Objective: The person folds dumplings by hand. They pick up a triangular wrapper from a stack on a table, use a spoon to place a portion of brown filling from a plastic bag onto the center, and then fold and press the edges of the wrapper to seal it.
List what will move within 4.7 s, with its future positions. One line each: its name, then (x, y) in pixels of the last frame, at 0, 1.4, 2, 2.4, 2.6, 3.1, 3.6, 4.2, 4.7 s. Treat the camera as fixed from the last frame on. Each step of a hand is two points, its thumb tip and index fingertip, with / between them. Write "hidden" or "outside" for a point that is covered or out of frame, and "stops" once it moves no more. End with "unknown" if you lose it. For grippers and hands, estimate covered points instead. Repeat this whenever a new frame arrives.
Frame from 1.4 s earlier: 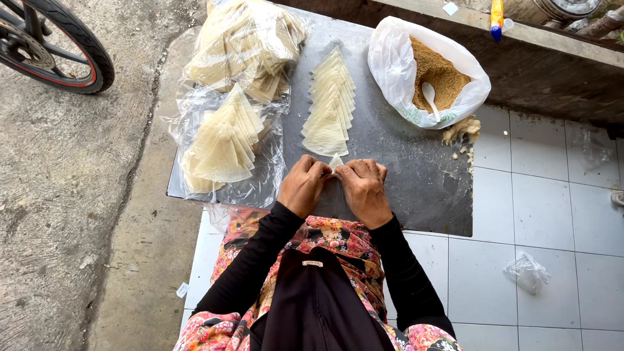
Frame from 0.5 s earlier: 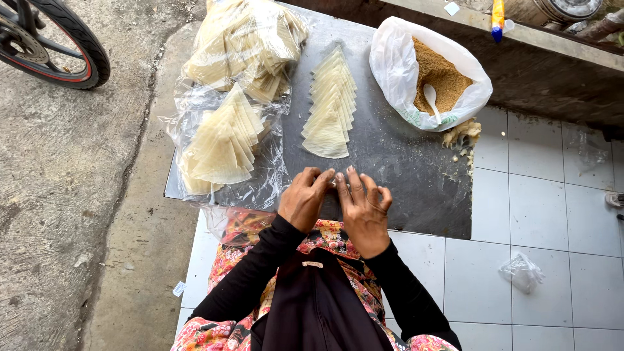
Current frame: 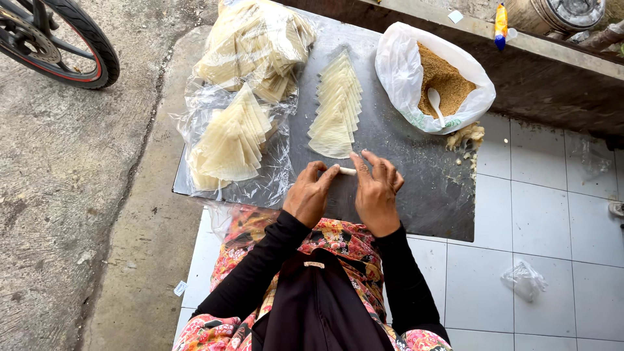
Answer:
white plastic spoon: (435, 102) (435, 102) (435, 101) (439, 101) (433, 101) (443, 107) (358, 172) (351, 177) (445, 109)
triangular dumpling wrapper: (331, 145) (335, 153) (341, 176) stops
left hand: (322, 185)/(335, 165) (319, 154)/(313, 150) (324, 181)/(322, 174) (326, 178)/(322, 169) (325, 177)/(322, 170) (324, 176)/(323, 170) stops
right hand: (360, 178)/(351, 156) (351, 248)/(343, 224) (437, 114)/(448, 117) (452, 115)/(457, 114) (445, 116)/(446, 116) (458, 124)/(457, 125) (382, 185)/(381, 182) (379, 191)/(375, 185) (458, 135)/(460, 134)

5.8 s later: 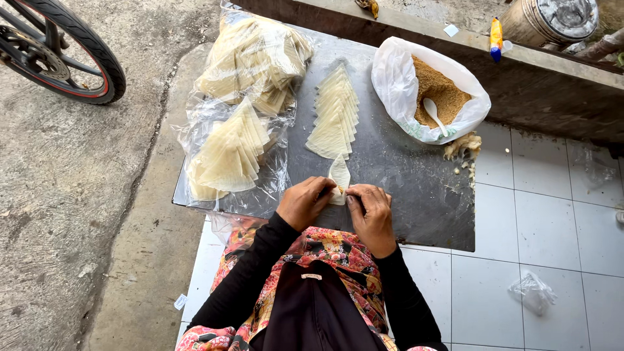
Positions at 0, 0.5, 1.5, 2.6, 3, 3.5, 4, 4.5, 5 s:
triangular dumpling wrapper: (338, 181) (337, 177) (341, 177) (340, 171) (338, 170) (338, 169) (338, 168) (340, 167) (337, 183)
left hand: (331, 193)/(331, 185) (329, 196)/(333, 186) (335, 204)/(337, 190) (332, 190)/(331, 184) (331, 186)/(328, 180) (330, 180)/(326, 176) (331, 175)/(326, 173) (333, 177)/(330, 172) (331, 189)/(327, 183)
right hand: (350, 197)/(350, 191) (341, 197)/(343, 190) (345, 197)/(344, 189) (342, 190)/(342, 184) (339, 190)/(340, 184) (338, 186)/(340, 180) (339, 183)/(341, 175) (342, 180)/(344, 173) (348, 206)/(341, 186)

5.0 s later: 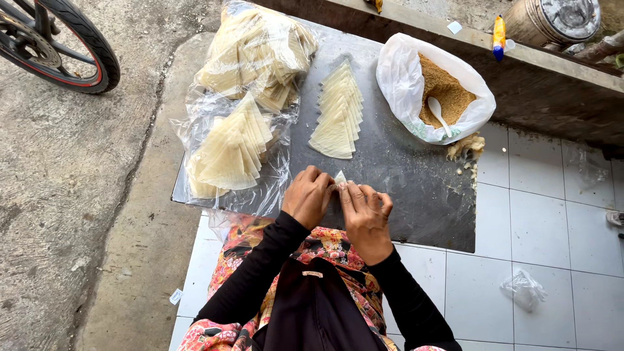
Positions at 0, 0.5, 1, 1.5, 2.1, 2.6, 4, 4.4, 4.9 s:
triangular dumpling wrapper: (339, 180) (339, 170) (334, 167) (339, 169) (329, 233) hidden hidden hidden hidden
triangular dumpling wrapper: (331, 143) (331, 143) (331, 143) (331, 143) (331, 143) (331, 143) (339, 137) (374, 126) (340, 154)
left hand: (333, 187)/(329, 180) (319, 184)/(332, 168) (317, 186)/(330, 167) (322, 182)/(326, 168) (320, 185)/(321, 169) (322, 146)/(311, 135) (335, 152)/(332, 144) (334, 155)/(333, 150) (334, 156)/(328, 142)
right hand: (350, 204)/(343, 184) (359, 175)/(348, 150) (338, 171)/(341, 163) (340, 175)/(345, 167) (335, 239)/(337, 233) (321, 246)/(319, 229) (350, 144)/(353, 139) (370, 135)/(371, 131) (351, 161)/(354, 148)

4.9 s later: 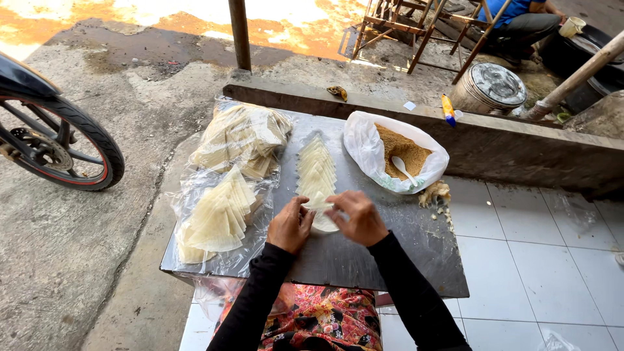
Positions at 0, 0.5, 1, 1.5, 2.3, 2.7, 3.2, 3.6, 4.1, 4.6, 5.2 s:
white plastic spoon: (401, 167) (402, 166) (403, 167) (403, 165) (405, 162) (355, 194) (332, 220) (330, 220) (396, 169) stops
triangular dumpling wrapper: (320, 212) (328, 220) (328, 219) (327, 219) (325, 218) (324, 220) (326, 222) (326, 223) (326, 223) (325, 222) (319, 221)
left hand: (313, 212)/(305, 201) (315, 217)/(311, 207) (315, 216)/(309, 208) (313, 217)/(309, 209) (310, 213)/(303, 208) (307, 213)/(301, 210) (308, 219)/(301, 212) (309, 218)/(303, 213) (307, 217)/(305, 210) (311, 221)/(308, 212) (312, 224)/(310, 214)
right hand: (328, 214)/(329, 202) (410, 177)/(417, 178) (415, 175)/(417, 176) (422, 177)/(420, 178) (422, 175)/(422, 177) (378, 197)/(375, 199) (356, 223)/(357, 219) (353, 229)/(350, 224) (420, 183)/(427, 177) (344, 229)/(342, 225) (331, 221)/(331, 213)

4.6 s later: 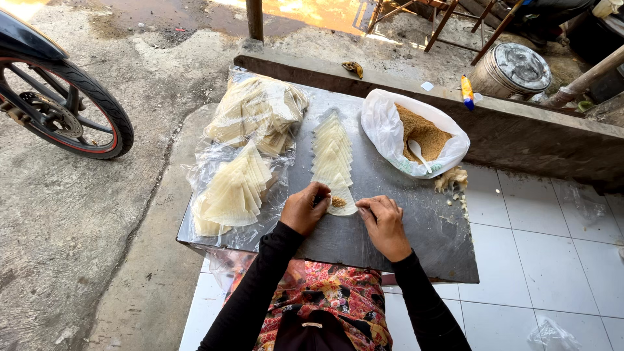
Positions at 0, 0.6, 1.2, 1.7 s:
right hand: (360, 209)/(358, 205) (348, 200)/(348, 192) (345, 204)/(342, 198) (339, 206)/(343, 200)

